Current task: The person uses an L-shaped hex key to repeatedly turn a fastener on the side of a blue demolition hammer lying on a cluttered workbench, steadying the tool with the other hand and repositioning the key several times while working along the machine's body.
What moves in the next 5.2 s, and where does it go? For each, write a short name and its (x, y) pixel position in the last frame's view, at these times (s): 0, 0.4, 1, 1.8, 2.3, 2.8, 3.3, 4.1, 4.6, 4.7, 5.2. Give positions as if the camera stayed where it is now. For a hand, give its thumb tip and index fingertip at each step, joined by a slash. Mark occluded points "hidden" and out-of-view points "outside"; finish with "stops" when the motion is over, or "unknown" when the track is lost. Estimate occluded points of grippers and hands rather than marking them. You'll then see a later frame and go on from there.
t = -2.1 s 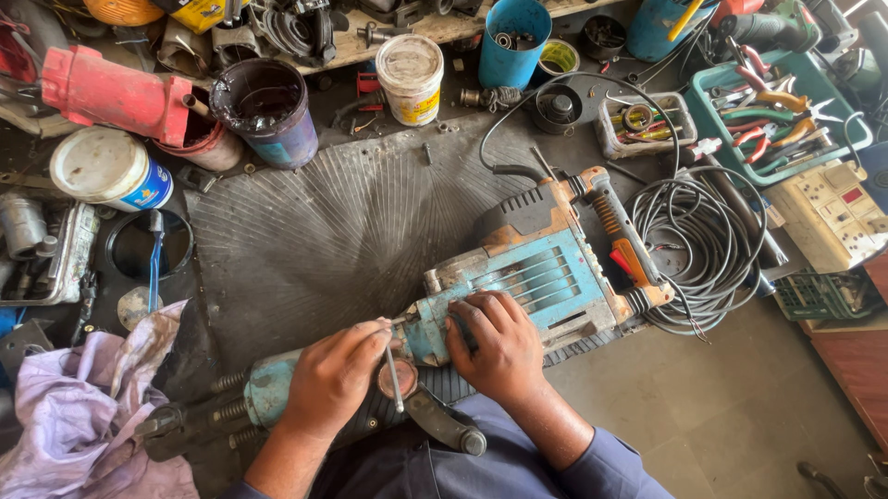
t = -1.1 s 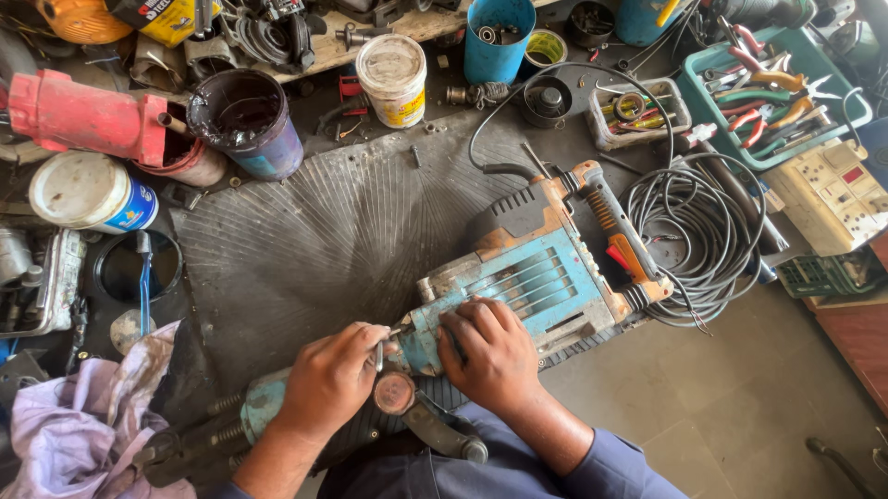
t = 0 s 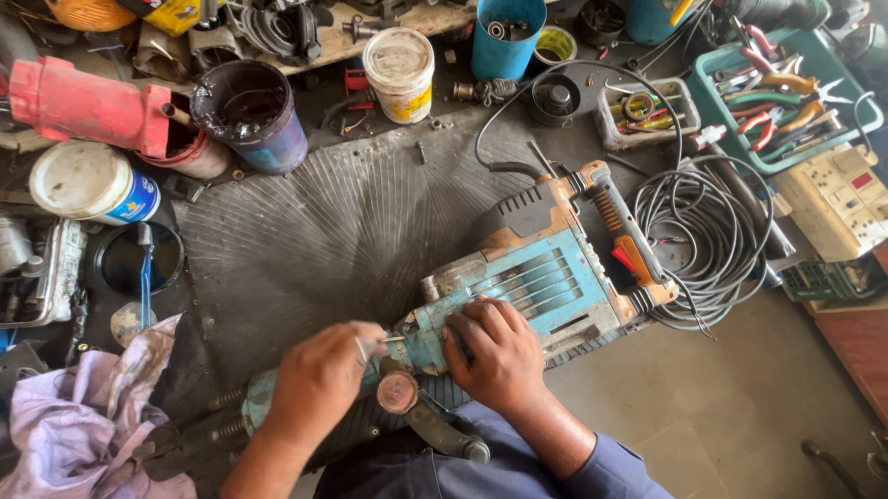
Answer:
L-shaped steel hex key: (365, 349) (394, 391) (383, 371) (359, 324) (362, 353) (365, 333) (378, 332) (358, 279) (341, 346) (347, 345) (356, 341)
left hand: (375, 346)/(373, 331) (384, 364)/(389, 347) (371, 344)/(380, 334) (373, 335)/(373, 321) (374, 345)/(378, 328) (380, 343)/(378, 328) (386, 340)/(377, 323) (356, 303)/(351, 307) (290, 365)/(289, 356) (295, 367)/(296, 359) (306, 362)/(305, 359)

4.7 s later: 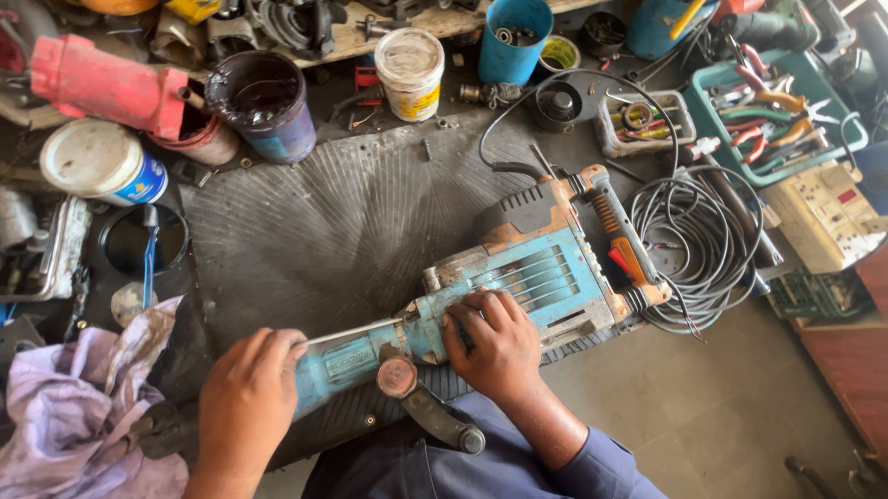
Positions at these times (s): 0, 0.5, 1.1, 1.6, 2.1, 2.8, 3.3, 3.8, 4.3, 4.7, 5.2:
L-shaped steel hex key: (347, 333) (355, 330) (325, 332) (320, 371) (309, 374) (308, 355) (306, 361) (312, 350) stops
left hand: (295, 352)/(296, 344) (305, 348)/(304, 344) (332, 347)/(328, 322) (296, 383)/(290, 409) (290, 384)/(281, 400) (287, 347)/(288, 354) (279, 380)/(281, 359) (303, 342)/(302, 374) (290, 389)/(302, 359) (294, 334)/(309, 325) (296, 365)/(283, 359)
right hand: (448, 317)/(453, 308) (454, 314)/(457, 306) (338, 375)/(319, 341) (345, 374)/(335, 351) (334, 383)/(335, 375) (337, 366)/(337, 361) (336, 366)/(335, 360) (338, 360)/(336, 351) (344, 359)/(342, 351) (343, 364)/(334, 352) (340, 357)/(335, 345)

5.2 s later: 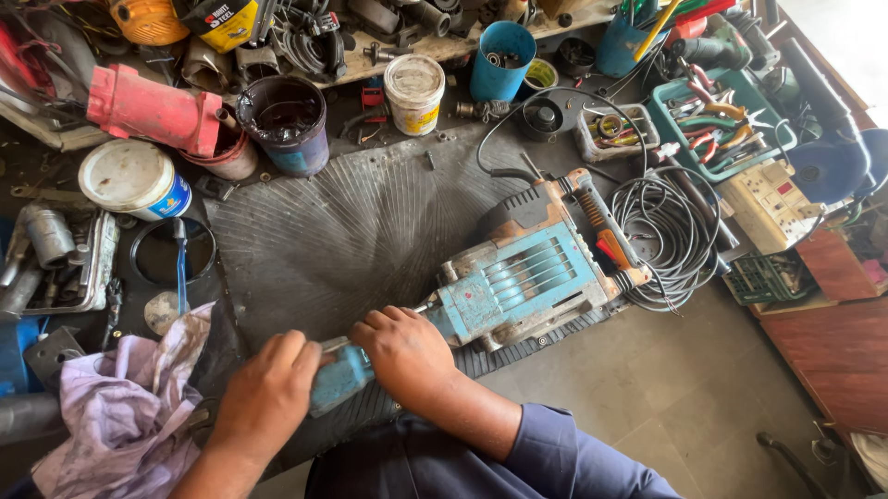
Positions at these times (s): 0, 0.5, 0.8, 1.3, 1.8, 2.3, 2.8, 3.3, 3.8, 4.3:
L-shaped steel hex key: (337, 347) (341, 353) (335, 356) (338, 354) (336, 351) (337, 355) (332, 352) (337, 350) (374, 326) (378, 320)
left hand: (326, 360)/(313, 354) (333, 348)/(340, 347) (326, 389)/(313, 365) (318, 356)/(304, 353) (316, 362)/(307, 343) (310, 342)/(300, 332) (307, 366)/(308, 345) (304, 343)/(286, 353) (350, 324)/(355, 323) (349, 325)/(357, 317)
right hand: (366, 349)/(360, 339) (360, 357)/(357, 348) (367, 354)/(361, 347) (363, 355)/(359, 349) (366, 349)/(362, 343) (356, 355)/(366, 346) (355, 353)/(363, 348) (382, 345)/(371, 339) (379, 322)/(376, 316) (395, 328)/(394, 313)

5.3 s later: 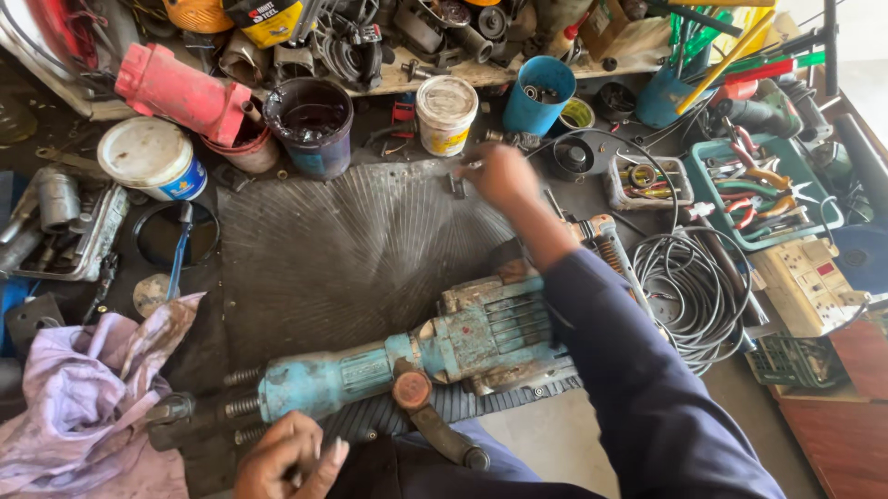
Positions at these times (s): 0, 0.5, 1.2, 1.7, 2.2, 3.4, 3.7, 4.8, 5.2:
L-shaped steel hex key: (298, 475) (176, 461) (274, 448) (252, 437) (252, 452) (268, 447) (256, 243) (382, 381) (387, 399)
blue demolition hammer: (469, 337) (471, 341) (472, 345) (475, 366) (487, 388) (481, 367) (487, 373) stops
left hand: (333, 448)/(311, 467) (184, 428)/(221, 389) (303, 439)/(296, 419) (288, 436)/(282, 416) (284, 454)/(288, 437) (291, 414)/(296, 405) (295, 253)/(270, 247) (399, 374)/(399, 365) (398, 383)/(404, 375)
right hand: (454, 173)/(466, 159) (602, 193)/(613, 237) (771, 216)/(716, 215) (735, 311)/(714, 311) (680, 365)/(684, 374) (712, 329)/(660, 323) (664, 385)/(672, 392) (479, 418)/(494, 355) (480, 420)/(494, 358)

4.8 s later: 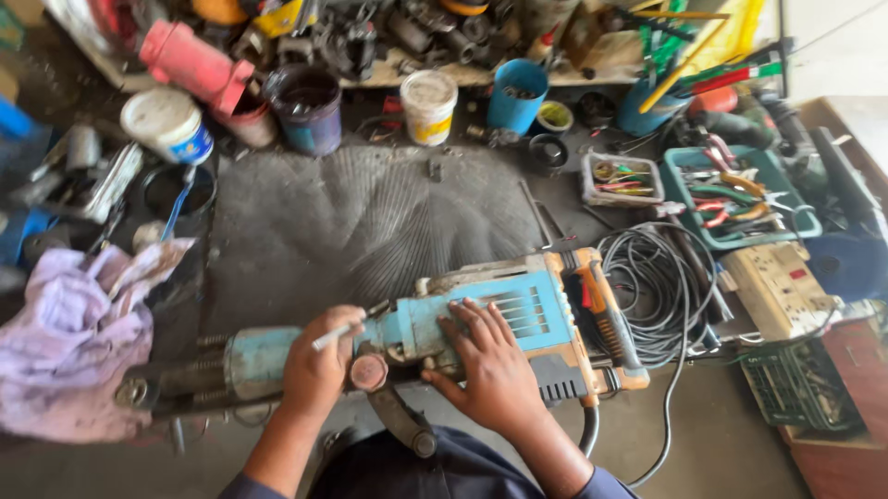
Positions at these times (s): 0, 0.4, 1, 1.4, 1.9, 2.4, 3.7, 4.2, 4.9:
L-shaped steel hex key: (340, 331) (342, 348) (353, 314) (360, 328) (355, 341) (347, 280) (382, 301) (376, 306) (368, 288)
left hand: (358, 329)/(356, 317) (356, 337)/(360, 325) (363, 320)/(361, 308) (364, 332)/(367, 322) (359, 339)/(370, 328) (365, 293)/(363, 286) (380, 174)/(384, 164) (373, 167)/(368, 151) (373, 169)/(359, 158)
right hand: (426, 374)/(447, 317) (428, 376)/(446, 320) (425, 375)/(445, 320) (425, 375)/(443, 320) (424, 376)/(443, 319) (422, 375)/(443, 319) (379, 356)/(399, 322) (379, 356)/(422, 318) (377, 361)/(417, 319)

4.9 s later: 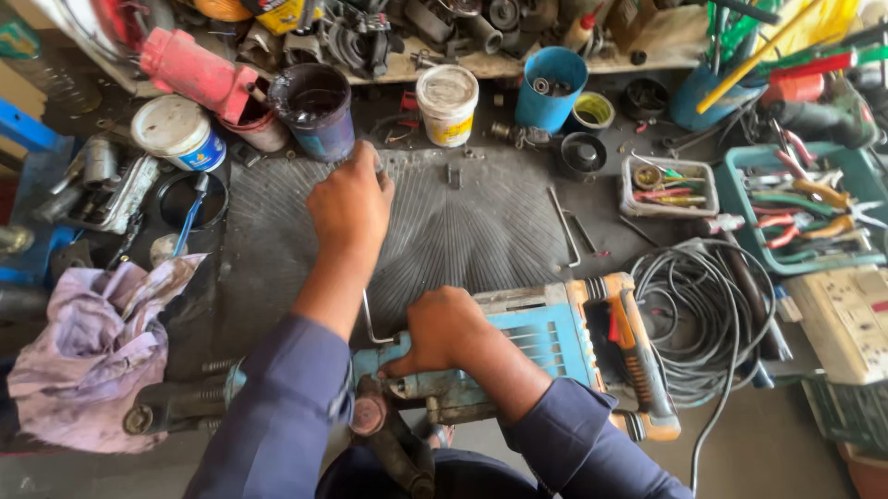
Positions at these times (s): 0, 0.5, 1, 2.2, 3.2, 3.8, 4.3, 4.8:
L-shaped steel hex key: (368, 316) (368, 316) (362, 281) (384, 342) (381, 314) (378, 320) (375, 324) (374, 298)
left hand: (386, 178)/(370, 167) (442, 217)/(413, 167) (385, 282)/(391, 286) (378, 346)/(397, 341) (387, 329)/(381, 326) (383, 228)/(382, 209) (443, 238)/(421, 186) (398, 315)/(381, 310)
right hand: (385, 384)/(431, 336) (385, 387)/(436, 341) (410, 296)/(434, 306) (416, 281)/(441, 292) (406, 289)/(430, 299) (413, 311)/(433, 314) (410, 309)/(437, 314) (412, 304)/(439, 311)

